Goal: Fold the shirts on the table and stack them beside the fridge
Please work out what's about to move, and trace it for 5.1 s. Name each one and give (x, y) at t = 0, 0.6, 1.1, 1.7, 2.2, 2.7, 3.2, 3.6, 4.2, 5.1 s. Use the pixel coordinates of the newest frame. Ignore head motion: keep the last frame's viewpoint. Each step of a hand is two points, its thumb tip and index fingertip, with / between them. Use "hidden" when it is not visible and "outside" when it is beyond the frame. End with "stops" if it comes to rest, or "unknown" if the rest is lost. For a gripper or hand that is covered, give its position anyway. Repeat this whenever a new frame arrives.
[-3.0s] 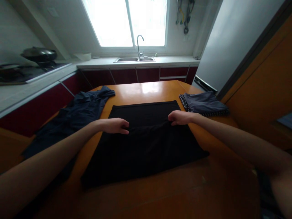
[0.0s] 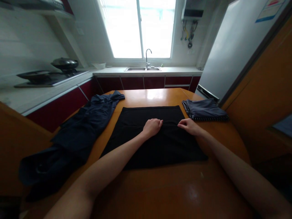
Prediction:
plain black shirt: (153, 135) (153, 134) (153, 134) (153, 134) (154, 136) (154, 135) (154, 145) (153, 148) stops
left hand: (163, 121)/(160, 126) (170, 130)/(172, 124) (130, 130)/(132, 128) (124, 124)/(124, 119) (126, 111)/(124, 108) (122, 105)/(121, 104) (98, 135)/(103, 133) (95, 164)/(102, 160) (93, 180)/(106, 175) (156, 144)/(154, 131)
right hand: (178, 125)/(179, 127) (173, 133)/(171, 125) (171, 135)/(171, 125) (178, 120)/(178, 118) (174, 108)/(173, 105) unknown

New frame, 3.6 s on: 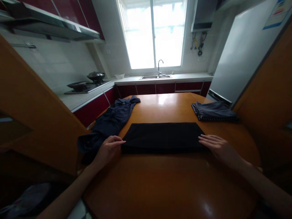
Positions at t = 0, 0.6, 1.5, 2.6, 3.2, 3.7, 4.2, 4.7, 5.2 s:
left hand: (122, 143)/(126, 143) (121, 154)/(129, 153) (166, 136)/(165, 126) (153, 129)/(151, 122) (140, 127)/(139, 122) unknown
right hand: (208, 145)/(197, 142) (211, 149)/(199, 144) (171, 132)/(174, 123) (180, 128)/(179, 122) (187, 125)/(185, 122) (188, 125)/(186, 123) (186, 125)/(183, 120) (173, 147)/(172, 134) (199, 130)/(200, 129)

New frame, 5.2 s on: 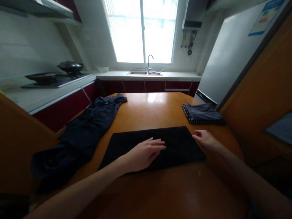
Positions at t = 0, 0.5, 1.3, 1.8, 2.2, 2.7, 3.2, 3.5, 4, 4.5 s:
plain black shirt: (153, 146) (153, 148) (138, 152) (131, 153) (130, 154) (131, 156) (130, 154) stops
left hand: (160, 152)/(169, 148) (165, 144)/(160, 131) (136, 123)/(145, 122) (118, 141)/(112, 124) (116, 142)/(109, 130) (132, 138)/(135, 127) (123, 133)/(123, 132) (123, 133)/(122, 132) (141, 146)/(141, 133) (136, 156)/(139, 143)
right hand: (191, 136)/(191, 134) (188, 137)/(190, 138) (133, 129)/(137, 127) (137, 127)/(134, 124) (140, 130)/(141, 132) (139, 130)/(141, 132) (140, 130)/(142, 132) (140, 130)/(141, 133) (147, 125)/(148, 127) (140, 168)/(133, 152)

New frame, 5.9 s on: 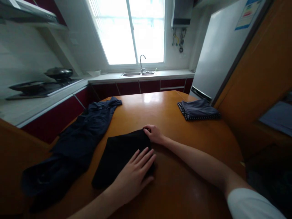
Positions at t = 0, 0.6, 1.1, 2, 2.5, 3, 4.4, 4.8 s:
plain black shirt: (125, 157) (125, 157) (127, 152) (127, 156) (126, 157) (167, 135) (197, 109) (195, 109)
left hand: (153, 175)/(158, 155) (128, 149)/(129, 139) unknown
right hand: (144, 130)/(142, 129) (147, 128)/(143, 129) (145, 127)/(142, 128) (140, 137)/(145, 141) (140, 138)/(142, 138) (180, 123)/(180, 120) (204, 97)/(205, 98) (194, 99)/(195, 98)

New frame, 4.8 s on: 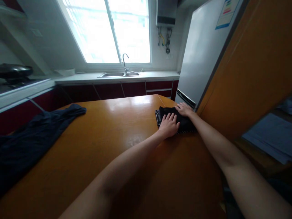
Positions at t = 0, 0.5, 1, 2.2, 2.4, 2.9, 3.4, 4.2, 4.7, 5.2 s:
navy button-up shirt: (30, 137) (30, 137) (30, 137) (30, 137) (30, 137) (30, 137) outside outside outside (3, 183)
left hand: (180, 123)/(177, 116) (170, 113)/(165, 109) (176, 131)/(174, 121) (100, 167)/(103, 155) (99, 168)/(103, 156) (16, 157)/(13, 147) outside (88, 164)/(85, 147) (109, 171)/(117, 164) (111, 180)/(119, 175)
right hand: (175, 107)/(176, 105) (176, 106)/(179, 105) (182, 104)/(184, 102) (113, 160)/(112, 151) (114, 160)/(114, 152) (114, 160)/(113, 152) (114, 160)/(113, 153) (107, 162)/(105, 148) (108, 150)/(107, 146) (122, 146)/(119, 142)

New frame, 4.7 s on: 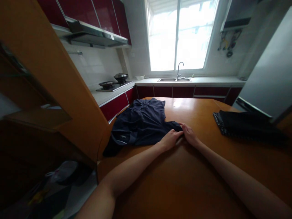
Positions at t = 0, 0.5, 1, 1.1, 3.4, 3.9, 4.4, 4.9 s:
navy button-up shirt: (142, 122) (145, 121) (167, 126) (171, 127) (176, 145) (176, 143) (179, 141) (179, 140)
left hand: (179, 139)/(185, 137) (184, 143)/(188, 143) (192, 151)/(194, 151) (191, 147)/(194, 148) (160, 110)/(157, 108) (156, 103)/(154, 100) (158, 102)/(155, 97) (166, 112)/(162, 109)
right hand: (181, 125)/(177, 124) (185, 128)/(182, 125) (220, 138)/(218, 134) (228, 140)/(225, 137) unknown

